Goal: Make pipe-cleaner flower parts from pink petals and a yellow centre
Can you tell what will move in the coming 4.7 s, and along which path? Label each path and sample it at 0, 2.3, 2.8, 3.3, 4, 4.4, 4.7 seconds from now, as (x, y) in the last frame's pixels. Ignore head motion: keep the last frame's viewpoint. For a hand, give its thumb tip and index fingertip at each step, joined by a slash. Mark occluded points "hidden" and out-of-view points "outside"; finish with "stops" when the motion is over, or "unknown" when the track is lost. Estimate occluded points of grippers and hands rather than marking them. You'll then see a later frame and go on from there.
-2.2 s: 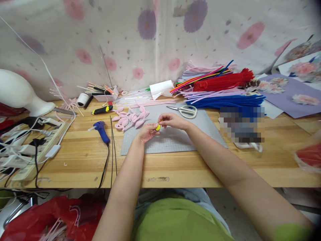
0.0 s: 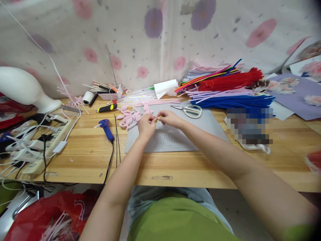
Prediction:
right hand: (157, 119)/(158, 120) (155, 123)/(150, 119) (156, 127)/(151, 121) (159, 120)/(157, 117) (157, 123)/(159, 118) (160, 120)/(162, 118) (161, 120)/(163, 117)

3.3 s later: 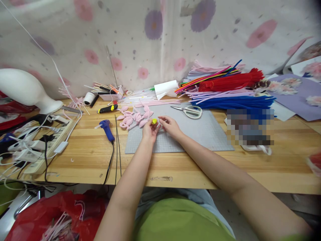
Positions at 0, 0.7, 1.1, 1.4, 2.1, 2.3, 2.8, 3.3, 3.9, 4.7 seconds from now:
yellow pipe-cleaner flower centre: (154, 121) (156, 125) (160, 124) (161, 123) (160, 122) (160, 122) (163, 123) (161, 119) (159, 125) (160, 126)
left hand: (151, 119)/(153, 120) (152, 117)/(155, 117) (160, 120)/(159, 118) (162, 121)/(161, 123) (159, 119)/(158, 121) (159, 120)/(158, 122) (162, 122)/(161, 122) (154, 119)/(158, 123) (158, 123)/(159, 122) (159, 126)/(159, 121)
right hand: (160, 120)/(157, 118) (157, 123)/(159, 119) (160, 121)/(162, 118) (161, 121)/(163, 118) (249, 120)/(243, 120) (250, 118)/(244, 118) (163, 123)/(164, 119) (162, 121)/(161, 116) (159, 127)/(157, 123) (162, 125)/(161, 123)

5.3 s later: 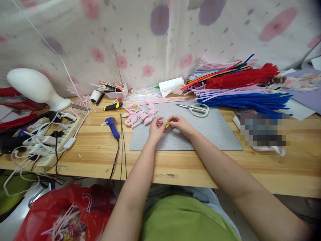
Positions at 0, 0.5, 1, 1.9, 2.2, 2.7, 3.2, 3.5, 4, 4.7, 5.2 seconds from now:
yellow pipe-cleaner flower centre: (167, 125) (164, 124) (162, 125) (164, 123) (149, 117) (68, 117) (100, 120) (139, 114) (155, 117) stops
blue hot glue gun: (112, 125) (112, 125) (112, 125) (112, 125) (112, 125) (112, 125) (121, 116) (167, 101) (181, 116) (179, 118) (178, 118)
left hand: (168, 122)/(164, 119) (164, 121)/(159, 121) (161, 122)/(154, 123) (164, 122)/(164, 123) (148, 116)/(149, 118) (63, 119)/(66, 119) (99, 121)/(99, 120) (136, 113)/(137, 114) (153, 116)/(154, 117) stops
right hand: (167, 124)/(167, 122) (165, 124)/(166, 122) (162, 125)/(163, 121) (164, 124)/(166, 119) (150, 117)/(152, 115) (118, 131)/(121, 122) (118, 122)/(118, 121) (164, 105)/(161, 103) (173, 121)/(175, 123) (172, 122)/(172, 121) (171, 123)/(171, 121)

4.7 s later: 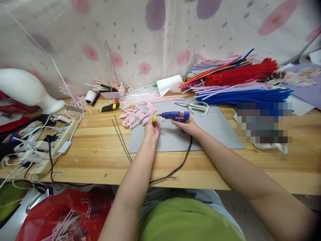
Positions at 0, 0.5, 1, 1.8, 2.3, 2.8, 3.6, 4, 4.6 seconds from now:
right hand: (172, 121)/(171, 120) (171, 123)/(171, 121) (170, 123)/(170, 121) (171, 122)/(172, 122) (175, 119)/(177, 123) (175, 119)/(177, 123) (175, 119)/(181, 125) (176, 119)/(179, 123) (190, 106)/(175, 117)

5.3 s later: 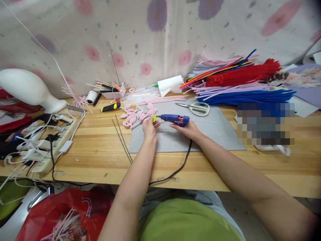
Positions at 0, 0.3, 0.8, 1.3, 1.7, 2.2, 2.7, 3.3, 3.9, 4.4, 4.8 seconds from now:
yellow pipe-cleaner flower centre: (154, 118) (152, 119) (153, 119) (153, 120) (151, 119) (155, 118) (156, 116) (114, 101) (85, 80) (121, 92) (165, 118)
blue hot glue gun: (178, 120) (175, 121) (174, 121) (172, 121) (179, 112) (178, 112) (176, 111) (166, 107) (114, 119) stops
left hand: (152, 116)/(152, 118) (150, 118)/(151, 119) (152, 118)/(152, 119) (152, 118)/(152, 119) (150, 117)/(151, 118) (154, 116)/(154, 118) (154, 112)/(154, 114) (112, 101)/(113, 101) (79, 77)/(81, 80) (121, 89)/(121, 92) (166, 116)/(163, 115)
right hand: (170, 126)/(172, 123) (169, 126)/(175, 127) (168, 125)/(173, 126) (167, 125)/(172, 126) (173, 116)/(176, 116) (174, 116)/(176, 115) (173, 116)/(175, 114) (160, 112)/(160, 113) (113, 131)/(115, 126) (122, 130)/(122, 126) (164, 118)/(166, 121)

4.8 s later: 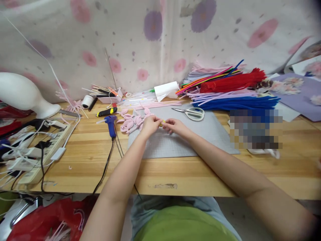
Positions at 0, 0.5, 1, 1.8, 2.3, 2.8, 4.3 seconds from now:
yellow pipe-cleaner flower centre: (162, 123) (165, 128) (164, 127) (165, 117) stops
left hand: (163, 121)/(160, 121) (166, 125)/(164, 126) (163, 123)/(161, 119) (164, 121)/(163, 113) (146, 95)/(146, 99) (115, 85)/(110, 83) (163, 100)/(165, 102)
right hand: (161, 124)/(163, 126) (165, 126)/(167, 128) (164, 125)/(165, 128) (168, 118)/(170, 119) (177, 107)/(175, 115) (177, 104)/(175, 113) (174, 108)/(173, 110)

